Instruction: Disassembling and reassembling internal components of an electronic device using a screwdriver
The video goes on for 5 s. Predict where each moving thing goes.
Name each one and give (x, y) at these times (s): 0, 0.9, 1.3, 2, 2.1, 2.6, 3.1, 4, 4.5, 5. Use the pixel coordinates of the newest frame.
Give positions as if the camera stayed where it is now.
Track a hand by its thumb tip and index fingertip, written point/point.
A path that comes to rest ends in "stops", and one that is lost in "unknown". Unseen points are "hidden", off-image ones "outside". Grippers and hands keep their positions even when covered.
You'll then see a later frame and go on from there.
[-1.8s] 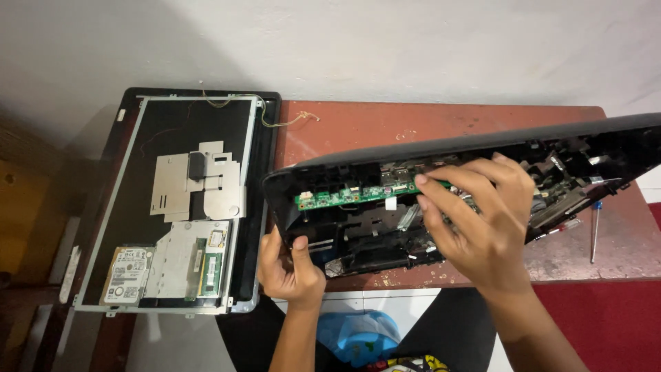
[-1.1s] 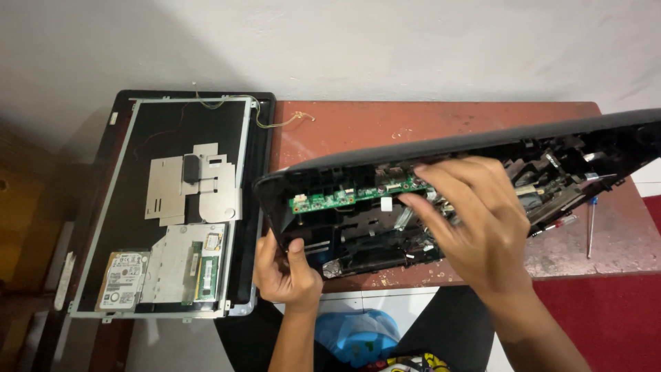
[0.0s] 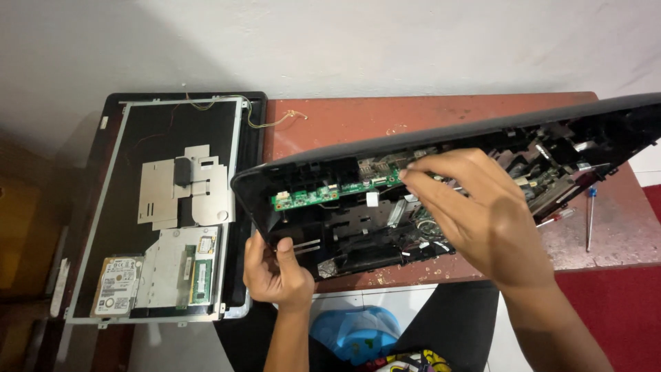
black computer housing with circuit boards: (423, 188) (427, 201) (423, 203) (423, 202) (425, 200) (427, 199) (426, 195) (421, 196) (420, 196) (417, 190)
left hand: (285, 241)/(259, 233) (288, 251)/(267, 244) (288, 255)/(263, 249) (288, 252)/(264, 245) (288, 251)/(264, 245) (287, 251)/(265, 244) (287, 247)/(265, 242) (286, 247)/(262, 242) (287, 248)/(260, 242) (281, 245)/(255, 240)
right hand: (418, 195)/(404, 174) (405, 183)/(398, 192) (407, 195)/(403, 205) (404, 185)/(405, 191) (403, 181)/(402, 186) (381, 207)/(384, 193) (375, 186)/(367, 182) (375, 187)/(399, 185) (369, 191)/(396, 184) (375, 189)/(356, 188)

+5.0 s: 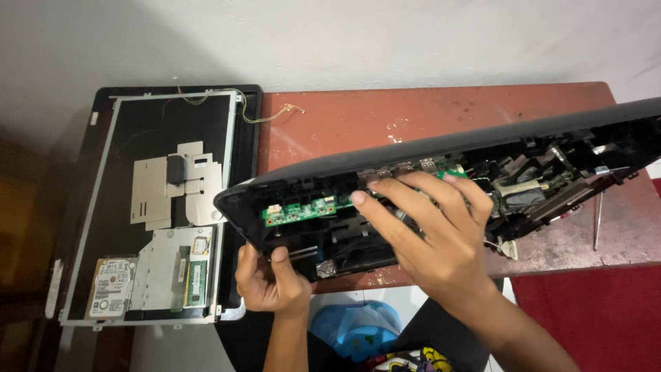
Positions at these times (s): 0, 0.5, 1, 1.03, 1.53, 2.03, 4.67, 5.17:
screwdriver with clear and red handle: hidden hidden hidden hidden (572, 218) (572, 218) (560, 213) (548, 173)
right hand: (377, 203)/(356, 201) (412, 200)/(373, 190) (405, 210)/(372, 198) (403, 212)/(374, 195) (439, 223)/(434, 201) (558, 189)/outside (571, 217)/(571, 211) (539, 173)/(549, 179)

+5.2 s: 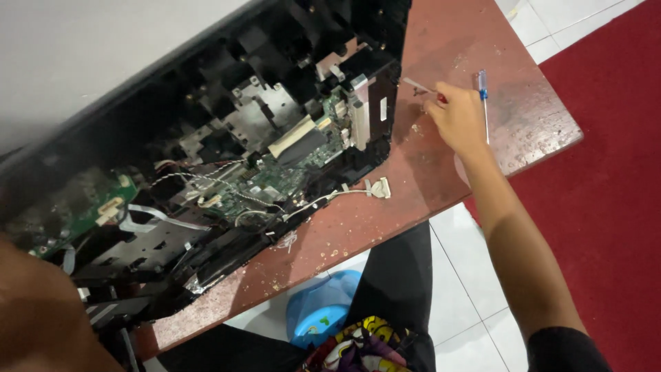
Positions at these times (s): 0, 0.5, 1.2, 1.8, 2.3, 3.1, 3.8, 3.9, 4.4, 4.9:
black computer housing with circuit boards: hidden (228, 158) (206, 176) outside outside outside outside outside outside outside
screwdriver with clear and red handle: (440, 97) (435, 96) (399, 122) (307, 189) (246, 201) (303, 215) (314, 182) stops
right hand: (424, 104)/(434, 106) (419, 95)/(426, 94) (483, 68)/(492, 81) (208, 236)/(221, 248) (156, 230)/(172, 228) (246, 247)/(252, 230) (274, 202)/(272, 198) (277, 199)/(278, 196) (268, 205)/(264, 202) (278, 196)/(264, 203)

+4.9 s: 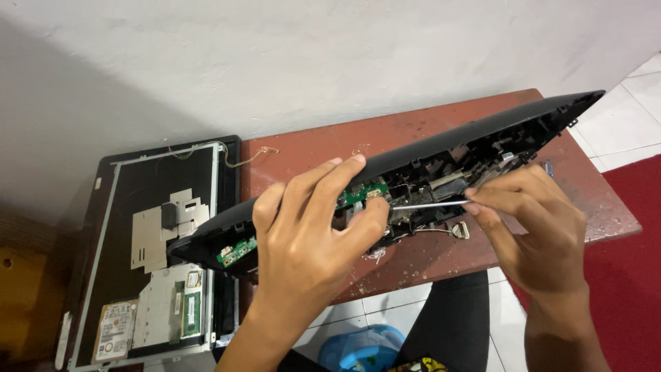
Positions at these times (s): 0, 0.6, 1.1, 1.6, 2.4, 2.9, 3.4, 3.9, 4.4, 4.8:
black computer housing with circuit boards: (393, 184) (394, 182) (395, 180) (394, 183) (392, 186) (393, 187) (388, 194) (391, 200) (388, 201) (384, 201)
screwdriver with clear and red handle: (464, 203) (464, 200) (464, 199) (497, 206) (506, 185) (497, 178) (508, 174) (474, 184) (412, 169) (400, 163)
left hand: (341, 192)/(376, 209) (337, 199)/(374, 213) (334, 197)/(376, 209) (335, 201)/(374, 210) (355, 181)/(369, 207) (362, 186)/(374, 205) (348, 207)/(375, 178) (301, 196)/(335, 191) (314, 201)/(329, 177) (311, 196)/(326, 175)
right hand: (467, 199)/(470, 199) (467, 197)/(471, 195) (469, 194)/(471, 194) (477, 208)/(498, 195) (520, 187)/(556, 168) (513, 177)/(547, 158) (521, 166)/(569, 133) (477, 175)/(539, 146) (398, 168)/(449, 125) (392, 157)/(434, 111)

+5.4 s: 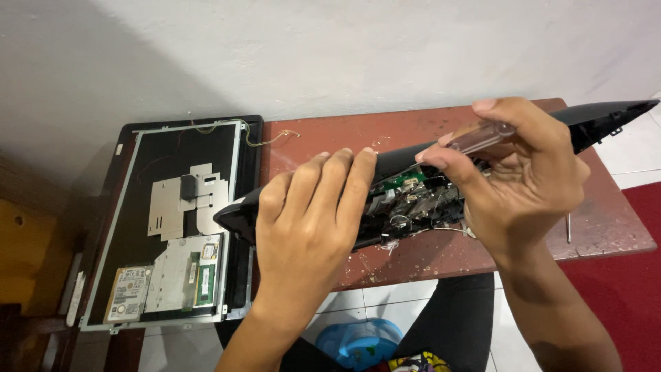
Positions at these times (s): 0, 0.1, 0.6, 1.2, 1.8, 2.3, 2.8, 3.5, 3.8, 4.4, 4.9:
screwdriver with clear and red handle: (442, 154) (442, 154) (439, 153) (407, 168) (414, 161) (423, 160) (465, 166) (482, 172) (478, 174) (484, 173) (469, 179)
left hand: (352, 172)/(368, 153) (350, 171)/(366, 154) (350, 170)/(366, 153) (354, 175)/(364, 151) (350, 168)/(363, 152) (345, 181)/(356, 189) (380, 191)/(357, 182) (364, 179)/(352, 208) (360, 177)/(352, 211) (346, 177)/(350, 210) (380, 191)/(354, 198)
right hand: (429, 152)/(487, 109) (429, 153)/(484, 111) (423, 154)/(481, 109) (390, 173)/(432, 129) (403, 164)/(451, 115) (415, 164)/(459, 121) (467, 172)/(541, 123) (488, 167)/(564, 131) (484, 171)/(561, 133) (479, 182)/(566, 131) (465, 181)/(542, 149)

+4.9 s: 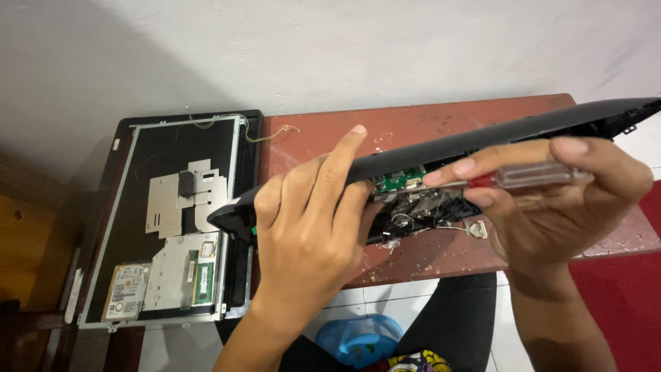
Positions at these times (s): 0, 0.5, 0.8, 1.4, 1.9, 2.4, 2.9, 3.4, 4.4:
screwdriver with clear and red handle: (481, 181) (451, 147) (444, 154) (426, 163) (420, 167) (419, 167) (410, 165) (417, 190) (408, 192)
left hand: (386, 194)/(358, 199) (359, 164)/(365, 185) (358, 167)/(368, 175) (368, 167)/(368, 177) (363, 166)/(361, 184) (359, 165)/(360, 184) (358, 173)/(358, 196) (354, 175)/(363, 180) (350, 180)/(353, 190)
right hand: (475, 183)/(563, 151) (426, 159)/(521, 95) (421, 158)/(502, 108) (405, 162)/(471, 122) (399, 169)/(460, 137) (394, 169)/(453, 137) (406, 170)/(422, 116) (401, 191)/(393, 182) (395, 195)/(396, 188)

